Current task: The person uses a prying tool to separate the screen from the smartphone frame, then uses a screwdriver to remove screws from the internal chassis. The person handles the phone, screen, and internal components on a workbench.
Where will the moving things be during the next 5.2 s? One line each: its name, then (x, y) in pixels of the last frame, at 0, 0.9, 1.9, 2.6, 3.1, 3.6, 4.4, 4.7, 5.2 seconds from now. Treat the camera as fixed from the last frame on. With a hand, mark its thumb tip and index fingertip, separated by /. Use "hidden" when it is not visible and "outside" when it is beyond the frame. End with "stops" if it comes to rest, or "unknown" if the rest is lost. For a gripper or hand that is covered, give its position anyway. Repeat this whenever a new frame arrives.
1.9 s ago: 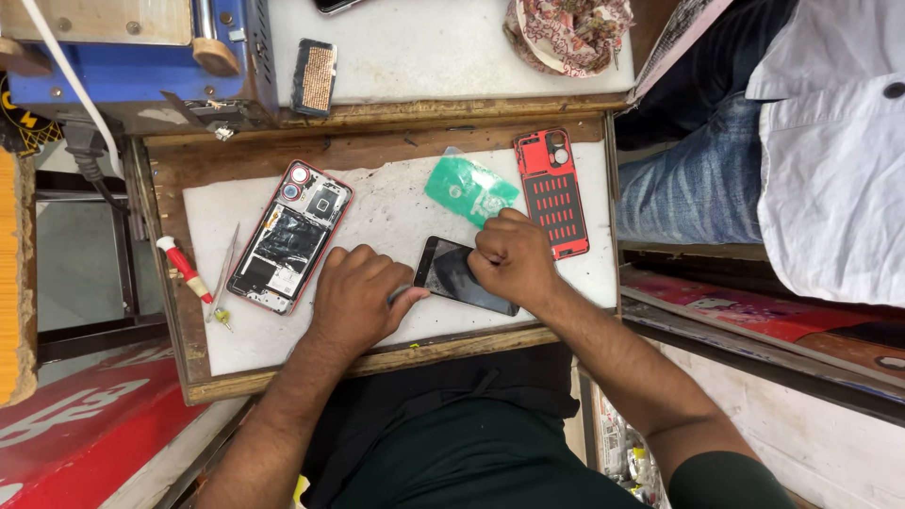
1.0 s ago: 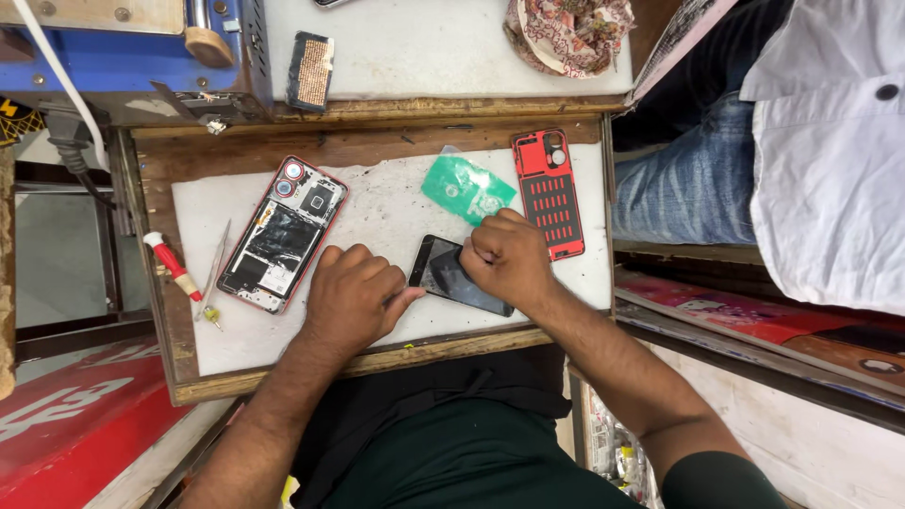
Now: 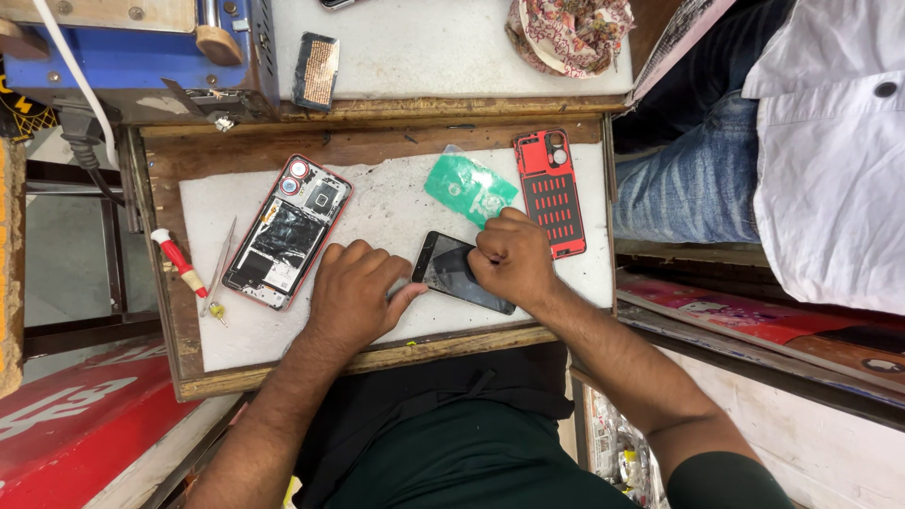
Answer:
detached black phone screen: (464, 273) (444, 301) (449, 302) (458, 296) (459, 293) (468, 295) (466, 296) (478, 300) (489, 324)
left hand: (424, 291)/(403, 277) (403, 323)/(377, 315) (407, 324)/(383, 311) (415, 318)/(387, 316) (417, 314)/(394, 307) (426, 317)/(404, 311) (424, 332)/(408, 313) (446, 352)/(436, 280) (467, 362)/(463, 273)
right hand: (483, 246)/(500, 259) (464, 270)/(484, 284) (471, 272)/(488, 286) (477, 265)/(495, 279) (482, 263)/(498, 278) (491, 263)/(506, 278) (477, 258)/(495, 275) (485, 265)/(510, 276) (521, 290)/(547, 294)

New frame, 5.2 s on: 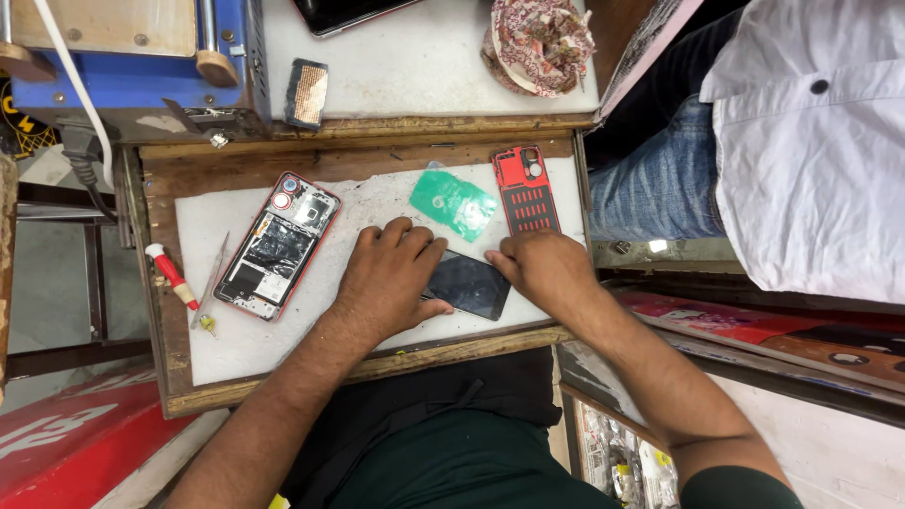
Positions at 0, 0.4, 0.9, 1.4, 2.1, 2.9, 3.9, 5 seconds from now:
detached black phone screen: (462, 281) (461, 278) (434, 277) (426, 277) (430, 269) (460, 277) (470, 275) (445, 271)
opened red phone chassis: (279, 246) (279, 246) (279, 246) (279, 246) (279, 246) (279, 246) (279, 246) (304, 232)
small blue spool: hidden hidden (366, 290) (343, 389) (314, 508) hidden hidden hidden
left hand: (446, 316)/(441, 243) (444, 312)/(438, 238) (387, 311)/(382, 280) (368, 372)/(361, 338) outside/(334, 490) (404, 297)/(414, 256) (442, 309)/(444, 242) (324, 276)/(265, 213)
right hand: (489, 258)/(511, 263) (531, 269)/(546, 266) (414, 309)/(422, 239) (412, 304)/(427, 237) (419, 301)/(432, 234) (530, 255)/(533, 258) (620, 270)/(628, 252) (455, 306)/(446, 239)

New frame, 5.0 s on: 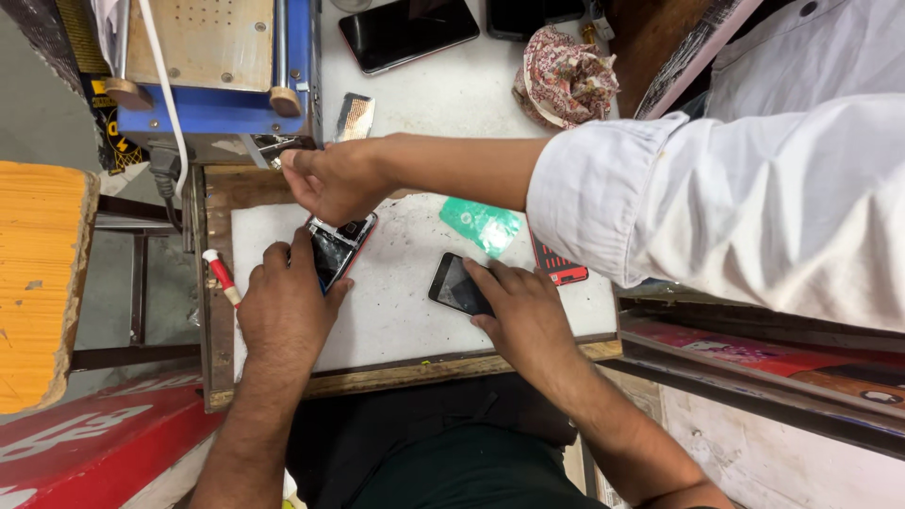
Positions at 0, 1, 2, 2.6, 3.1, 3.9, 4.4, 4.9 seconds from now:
detached black phone screen: (467, 288) (614, 236) hidden (578, 226) stops
opened red phone chassis: (334, 247) (514, 236) stops
cracked smartphone with pale gold frame: hidden hidden (629, 218) (478, 317) (477, 298) (432, 280) (419, 266) (454, 262)
left hand: (351, 289)/(301, 228) (506, 236)/(487, 213) (388, 125)/(398, 92) outside unknown
right hand: (474, 324)/(469, 258) (629, 235)/(628, 209) (588, 237)/(584, 176) (473, 358)/(476, 282) (488, 333)/(485, 282) (466, 285)/(457, 266) (418, 257)/(413, 233) (465, 225)/(442, 216)

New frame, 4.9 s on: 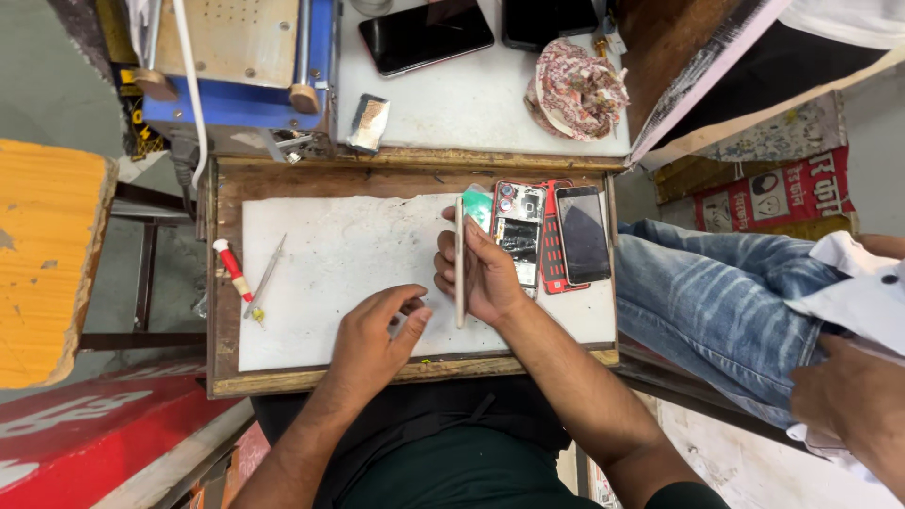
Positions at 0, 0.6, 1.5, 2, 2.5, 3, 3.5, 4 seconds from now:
cracked smartphone with pale gold frame: (460, 263) (366, 280) (446, 243) (449, 241) (459, 236) stops
metal tweezers: (266, 273) (267, 255) (269, 228) (272, 233) (275, 238) stops
left hand: (427, 312)/(420, 289) (355, 255)/(342, 231) (276, 254)/(257, 257) (328, 163)/(317, 165) (277, 156)/(270, 157) (390, 261)/(385, 257) (428, 287)/(428, 277) (429, 287)/(431, 270)
right hand: (472, 227)/(450, 218) (416, 294)/(410, 250) (448, 241)/(434, 215) (454, 232)/(438, 217) (465, 229)/(452, 224) (464, 240)/(454, 227) stops

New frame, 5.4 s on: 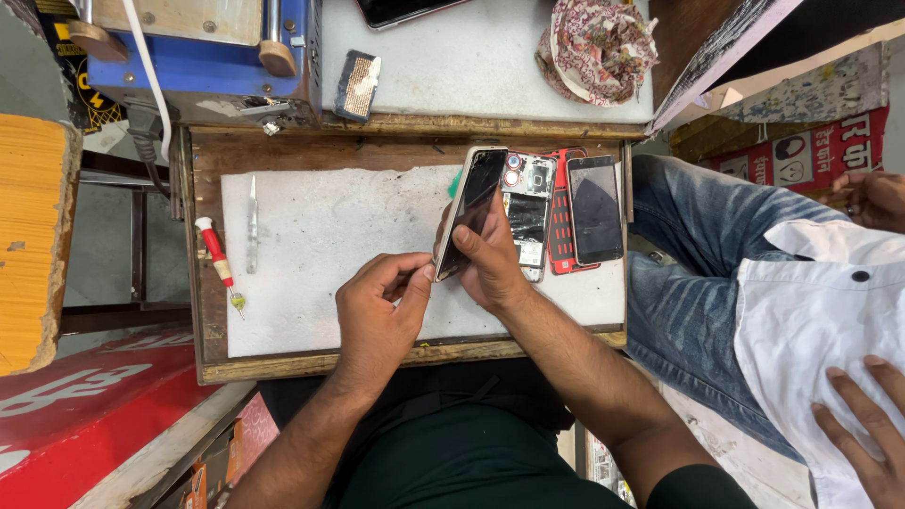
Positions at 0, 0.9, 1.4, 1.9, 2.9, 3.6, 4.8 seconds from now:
cracked smartphone with pale gold frame: (470, 212) (469, 210) (458, 210) (451, 211) (438, 211) (457, 208) (412, 229)
SIM tray with red card: hidden hidden hidden hidden (405, 256) (357, 254) (310, 258)
left hand: (430, 269)/(431, 258) (433, 268)/(434, 256) (425, 263)/(429, 257) (271, 136)/(267, 135) (400, 261)/(397, 264) (343, 256)/(341, 261) (392, 266)/(389, 242)
right hand: (459, 230)/(468, 177) (455, 227)/(461, 181) (455, 224)/(449, 182) (445, 221)/(458, 179) (433, 221)/(444, 194) (451, 217)/(461, 189) (427, 248)/(426, 207)

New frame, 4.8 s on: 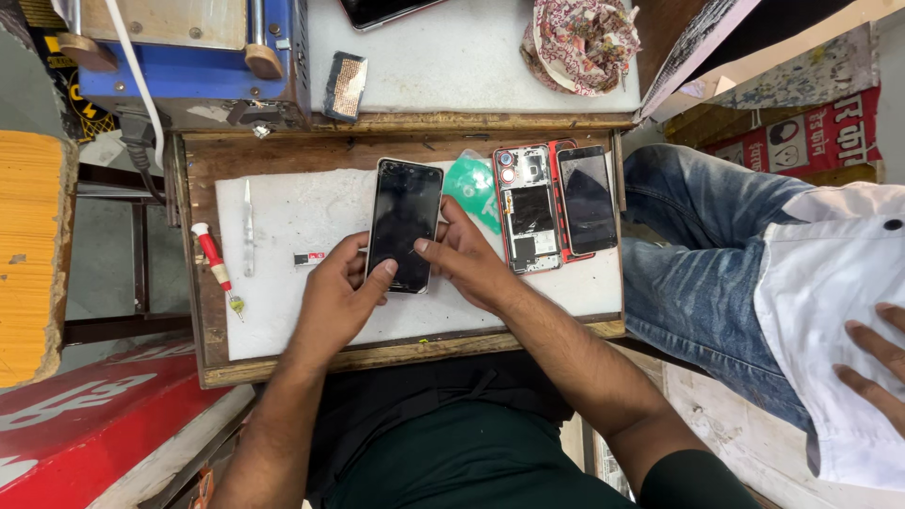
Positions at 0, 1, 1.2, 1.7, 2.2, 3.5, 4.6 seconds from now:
cracked smartphone with pale gold frame: (404, 225) (406, 201) (405, 200) (376, 210) (406, 219) (406, 225) (420, 236)
left hand: (386, 263)/(382, 239) (96, 214)/outside (136, 219)/(105, 203) (414, 225)/(346, 152) (434, 253)/(373, 173) (430, 257)/(371, 179) (425, 265)/(393, 191)
right hand: (420, 243)/(418, 203) (438, 216)/(453, 197) (437, 222)/(451, 203) (433, 232)/(410, 207) (444, 218)/(423, 208) (443, 220)/(427, 215) (464, 229)/(443, 218)

